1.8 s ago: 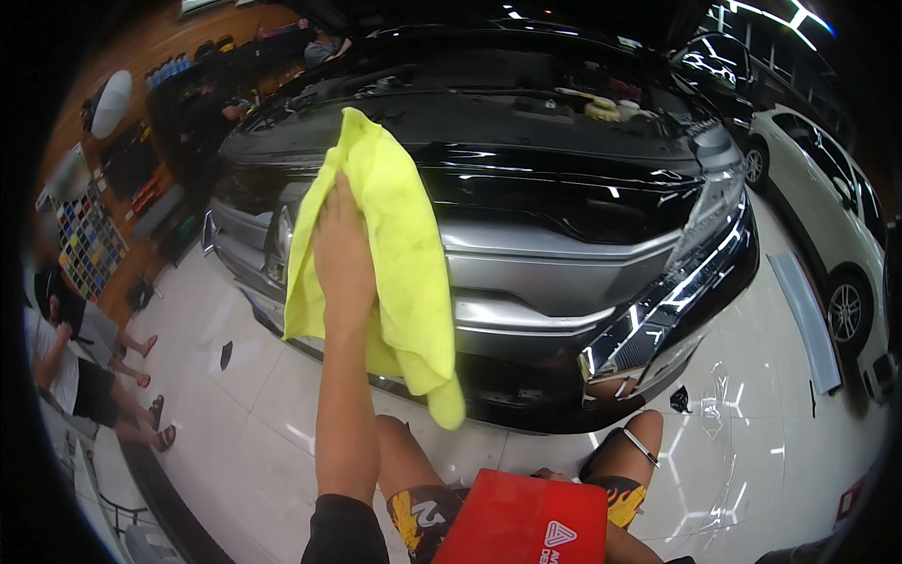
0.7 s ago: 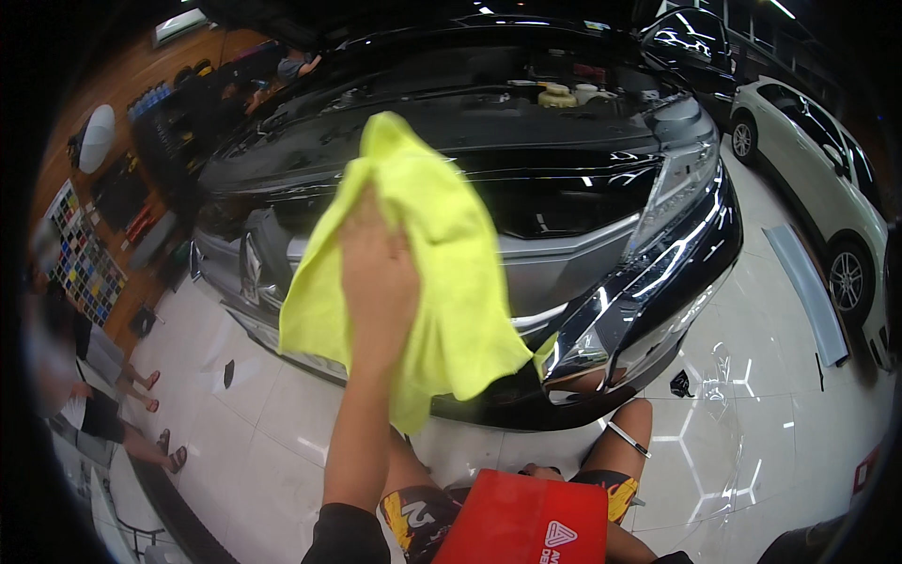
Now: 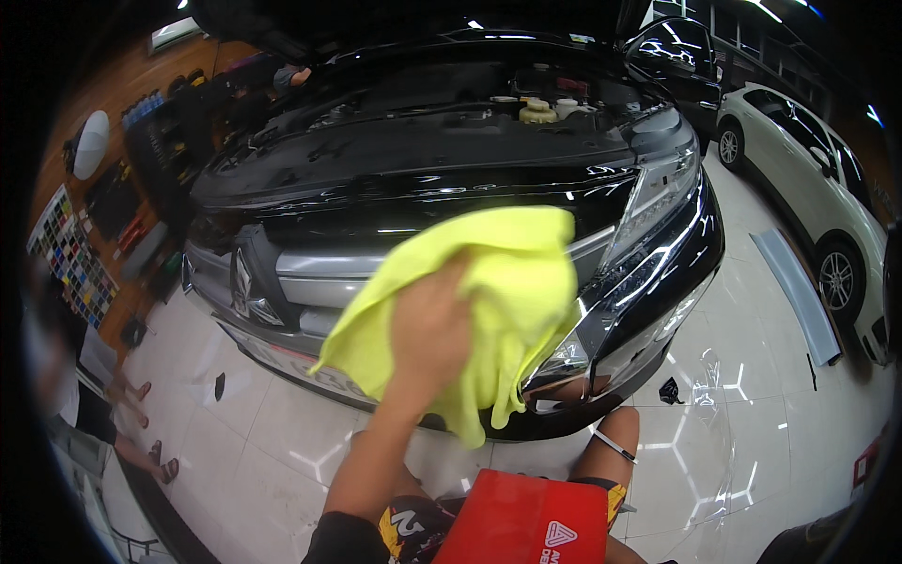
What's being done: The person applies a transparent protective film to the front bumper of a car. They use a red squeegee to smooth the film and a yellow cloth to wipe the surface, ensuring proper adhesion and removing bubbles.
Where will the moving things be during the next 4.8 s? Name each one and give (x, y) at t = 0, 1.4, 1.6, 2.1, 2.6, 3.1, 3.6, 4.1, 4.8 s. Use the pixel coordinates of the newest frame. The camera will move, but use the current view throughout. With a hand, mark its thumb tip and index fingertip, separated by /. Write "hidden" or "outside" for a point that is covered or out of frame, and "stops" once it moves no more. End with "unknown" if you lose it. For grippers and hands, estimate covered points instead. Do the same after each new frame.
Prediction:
yellow microfiber cloth: (472, 310) (416, 494) stops
red squeegee: (528, 522) (546, 240) (535, 230) (552, 218) (559, 199) (557, 218) (567, 187) (535, 203) (522, 214)
left hand: (466, 299)/(470, 258) (442, 525)/(445, 499) stops
right hand: (506, 489)/(519, 485) (567, 267)/(543, 221) (571, 245)/(545, 211) (589, 225)/(558, 204) (601, 215)/(570, 189) (598, 219)/(562, 197) (592, 206)/(575, 185) (556, 228)/(552, 211) (560, 224)/(539, 206)

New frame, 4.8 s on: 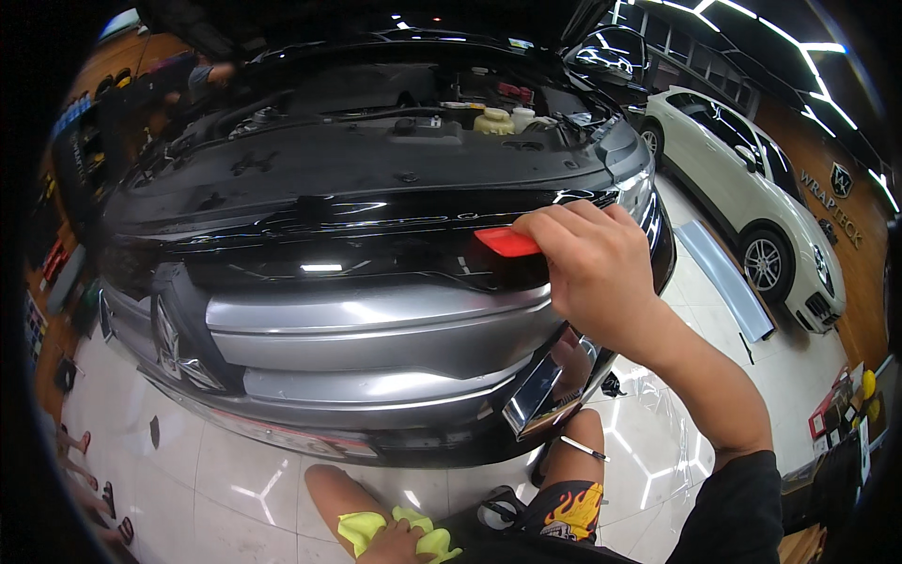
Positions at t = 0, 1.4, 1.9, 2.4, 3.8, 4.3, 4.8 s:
yellow microfiber cloth: (397, 534) outside (405, 563) outside stops
red squeegee: (510, 243) (464, 447) stops
metal utility knife with blue slider: (584, 448) (584, 448) (575, 450) (654, 404) (452, 228) (436, 227) (434, 227)
left hand: (431, 557)/(421, 533) (436, 552)/(433, 549) (410, 534)/(409, 526) (359, 503)/(364, 489) (345, 234)/(337, 209) (345, 228)/(339, 211) (333, 227)/(332, 213)
right hand: (551, 254)/(533, 235) (605, 443)/(610, 428) (589, 460)/(586, 452) (646, 426)/(650, 406) (539, 241)/(510, 218) (526, 243)/(494, 220) (523, 239)/(490, 220)

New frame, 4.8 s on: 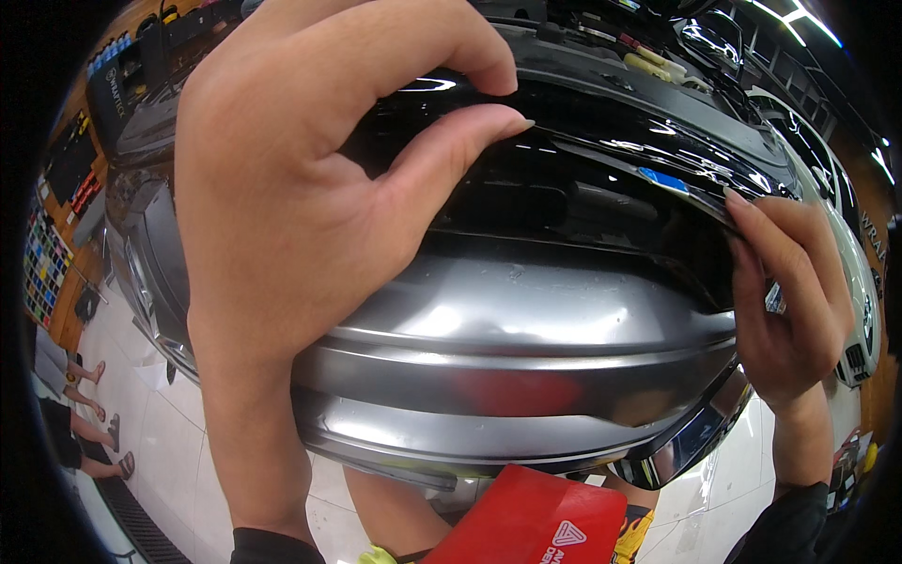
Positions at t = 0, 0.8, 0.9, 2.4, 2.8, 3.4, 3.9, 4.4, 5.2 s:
metal utility knife with blue slider: (665, 182) (643, 204) (645, 204) (674, 208) (687, 210) (706, 216) (726, 218) (734, 219) (750, 222)
left hand: (471, 128)/(483, 92) (451, 150)/(454, 114) (453, 150)/(457, 114) (417, 90)/(428, 75) (407, 91)/(419, 81) (399, 91)/(407, 85) (397, 89)/(403, 84) (389, 88)/(395, 81) (375, 84)/(377, 80)
right hand: (749, 239)/(732, 199) (722, 272)/(718, 214) (723, 273)/(719, 215) (749, 258)/(743, 211) (758, 259)/(750, 214) (761, 278)/(764, 211) (768, 269)/(775, 213) (771, 262)/(779, 216) (779, 252)/(789, 220)

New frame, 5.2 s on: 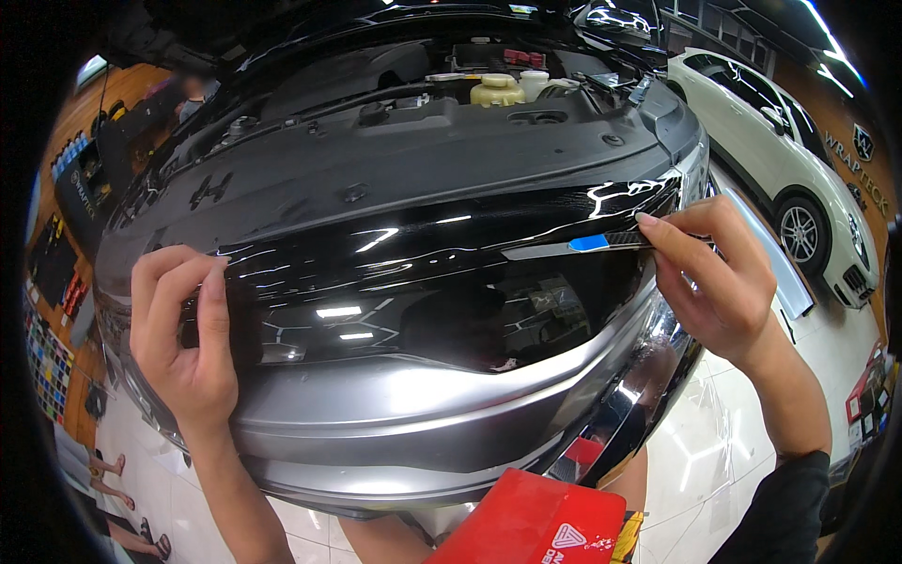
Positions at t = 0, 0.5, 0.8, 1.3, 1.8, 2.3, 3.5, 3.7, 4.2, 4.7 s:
metal utility knife with blue slider: (592, 243) (604, 239) (618, 236) (633, 232) (646, 225) (649, 220) (668, 204) (670, 202) stops
left hand: (210, 275)/(213, 268) (210, 276)/(212, 269) (208, 277)/(211, 270) (203, 277)/(207, 268) (195, 282)/(198, 276) (188, 285)/(192, 279) (179, 294)/(181, 286) stops
right hand: (664, 252)/(651, 219) (671, 248)/(660, 218) (679, 244)/(672, 215) (689, 243)/(683, 215) (698, 236)/(692, 205) (698, 224)/(692, 197) (715, 201)/(704, 181) stops

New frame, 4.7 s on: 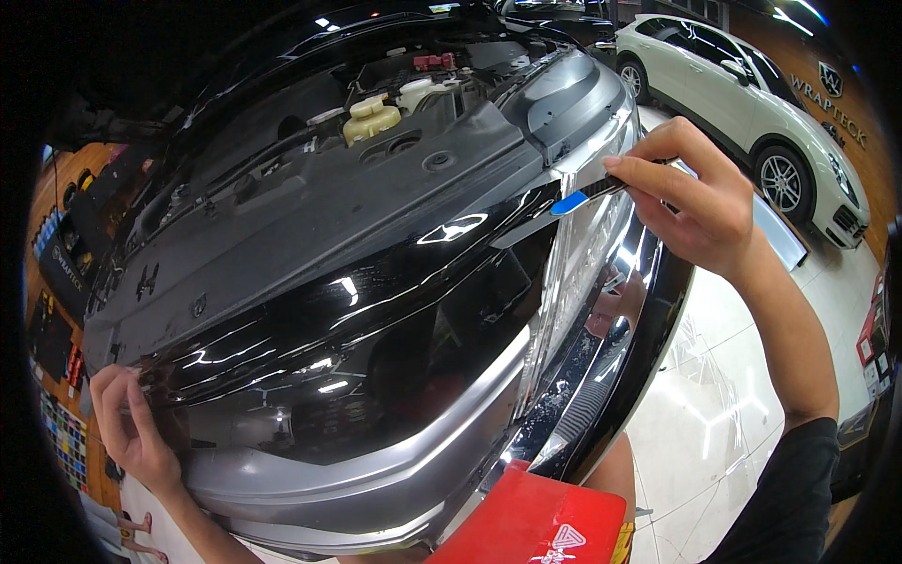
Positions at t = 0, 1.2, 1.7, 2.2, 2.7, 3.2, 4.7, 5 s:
metal utility knife with blue slider: (574, 200) (599, 181) (605, 173) (608, 168) (609, 168) (596, 174) (601, 162) (603, 157)
left hand: (132, 388)/(133, 380) (131, 390)/(132, 383) (131, 389)/(132, 382) (131, 389)/(132, 381) (132, 387)/(133, 379) (479, 204)/(457, 183) (506, 181)/(463, 187) (516, 182)/(479, 187)
right hand: (635, 181)/(612, 163) (654, 172)/(637, 151) (656, 163)/(637, 146) (657, 159)/(637, 143) (661, 160)/(642, 141) (674, 170)/(655, 150) (669, 160)/(651, 144) (679, 151)/(656, 133)

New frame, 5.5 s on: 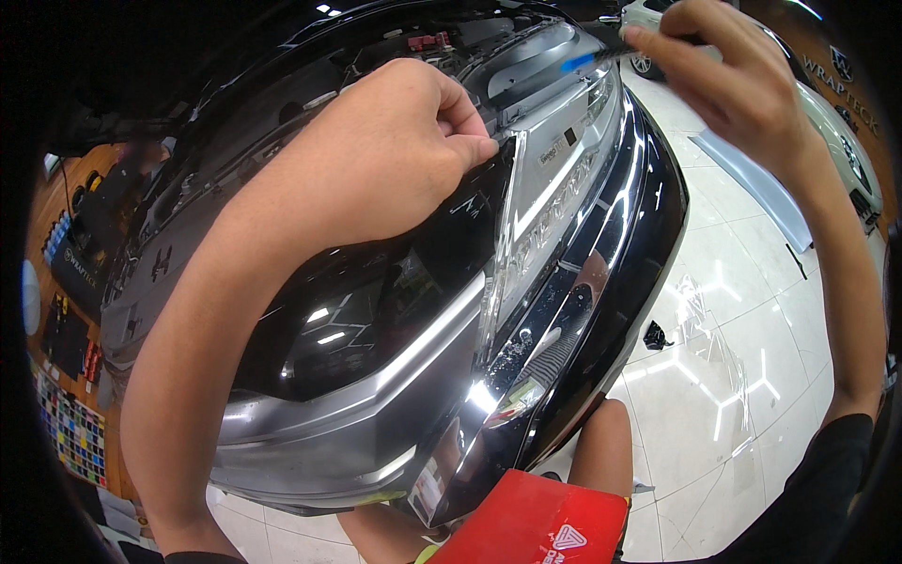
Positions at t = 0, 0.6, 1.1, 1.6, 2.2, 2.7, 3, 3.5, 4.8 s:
metal utility knife with blue slider: (582, 62) (548, 91) (529, 96) (520, 92) (519, 90) (517, 92) (519, 91) (529, 94) (528, 95)
left hand: (480, 148)/(455, 152) (496, 154)/(477, 152) (497, 153)/(480, 152) (492, 147)/(472, 143) (502, 154)/(475, 155) (477, 173)/(452, 164) (477, 165)/(454, 155) (474, 162)/(455, 154) (442, 181)/(428, 170)
right hand: (662, 46)/(655, 34) (534, 140)/(523, 128) (522, 145)/(527, 146) (522, 141)/(531, 144) (526, 145)/(529, 148) (521, 143)/(525, 146) (526, 142)/(523, 137) (503, 163)/(518, 134) (506, 162)/(518, 138)

